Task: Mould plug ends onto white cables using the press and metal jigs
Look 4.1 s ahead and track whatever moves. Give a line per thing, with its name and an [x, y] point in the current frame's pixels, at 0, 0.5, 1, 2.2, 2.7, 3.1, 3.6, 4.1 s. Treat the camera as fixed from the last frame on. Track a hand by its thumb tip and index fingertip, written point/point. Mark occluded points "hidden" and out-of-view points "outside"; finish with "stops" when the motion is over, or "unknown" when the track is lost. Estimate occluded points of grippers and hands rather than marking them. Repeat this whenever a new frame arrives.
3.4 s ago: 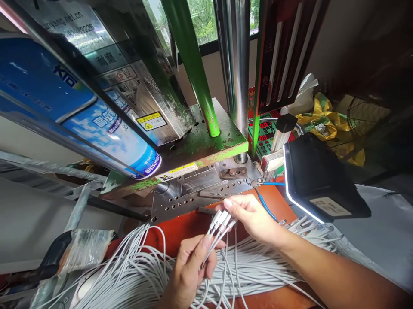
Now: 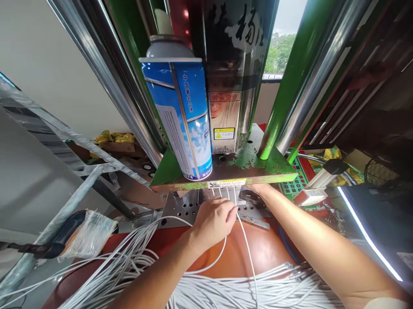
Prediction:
bunch of white cables: [226, 199] [228, 226] [226, 225] [223, 205] [225, 210] stops
left hand: [232, 207]/[232, 214] [220, 199]/[226, 188] [219, 195]/[222, 192] unknown

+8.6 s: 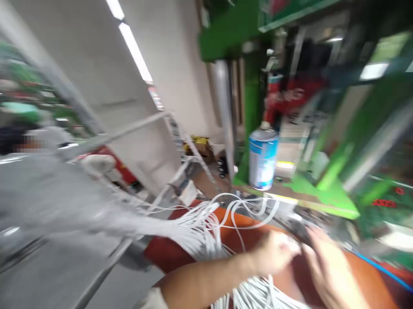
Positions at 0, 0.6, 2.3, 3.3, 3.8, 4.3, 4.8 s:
bunch of white cables: hidden [282, 261] [286, 264] [284, 266] [282, 266] [286, 274] [282, 268]
metal jig bar: [300, 232] [304, 247] [301, 244] [303, 248] [305, 252] [298, 248] [296, 252]
right hand: [299, 246]/[293, 229] [318, 264]/[314, 267] [321, 267]/[313, 264] [323, 272]/[317, 273] [323, 276]/[319, 279] [319, 272]/[311, 270] [302, 215]/[301, 204]

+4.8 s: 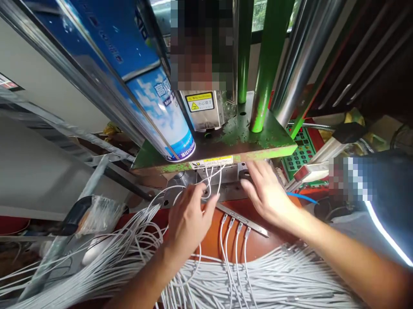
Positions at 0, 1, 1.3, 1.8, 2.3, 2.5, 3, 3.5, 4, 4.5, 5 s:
bunch of white cables: [210, 182] [210, 179] [224, 201] [223, 237] [226, 271] [242, 287] [234, 292] [259, 293] [260, 292] [262, 300] [267, 294]
metal jig bar: hidden hidden [227, 168] [229, 190] [242, 206] [244, 206] [248, 207] stops
white plastic sprue scrap: hidden hidden [225, 174] [227, 205] [229, 226] [245, 240] outside hidden hidden hidden hidden
left hand: [215, 196]/[209, 189] [220, 161]/[221, 165] [227, 191]/[233, 202] [221, 234]/[227, 235] [220, 270]/[226, 269] [237, 291]/[235, 288] [220, 270]/[230, 269] [237, 283]/[248, 269] [232, 278]/[246, 270] [231, 283]/[244, 275] [240, 276]/[257, 271]
right hand: [243, 183]/[241, 170] [227, 146]/[229, 141] [245, 167]/[242, 167] [249, 189]/[246, 188] [256, 203]/[260, 210] [255, 207]/[243, 225] outside/[403, 235] [302, 242]/[280, 229] [281, 247]/[275, 253] [285, 292]/[276, 240] [281, 279]/[277, 238]

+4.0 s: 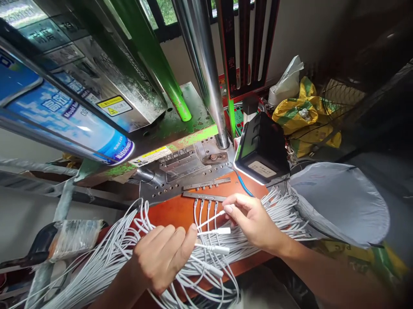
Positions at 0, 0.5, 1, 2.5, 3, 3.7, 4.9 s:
bunch of white cables: [203, 240] [202, 244] [209, 240] [205, 210] [209, 206] [218, 211] [107, 227]
left hand: [190, 240]/[198, 231] [190, 244]/[195, 234] [199, 238]/[208, 229] [207, 202]/[211, 213] [217, 205]/[221, 223] [216, 207]/[218, 228] [143, 222]/[137, 206]
right hand: [224, 206]/[224, 213] [222, 234]/[223, 202] [224, 228]/[224, 202] [226, 199]/[231, 181] [219, 188]/[215, 201] [228, 185]/[226, 201] [229, 203]/[224, 203]

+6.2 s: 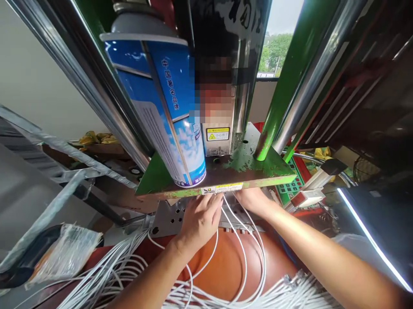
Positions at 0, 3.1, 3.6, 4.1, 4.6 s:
bunch of white cables: [231, 215] [182, 229] stops
right hand: [230, 186]/[223, 181] outside/[236, 304] [232, 301]/outside outside outside

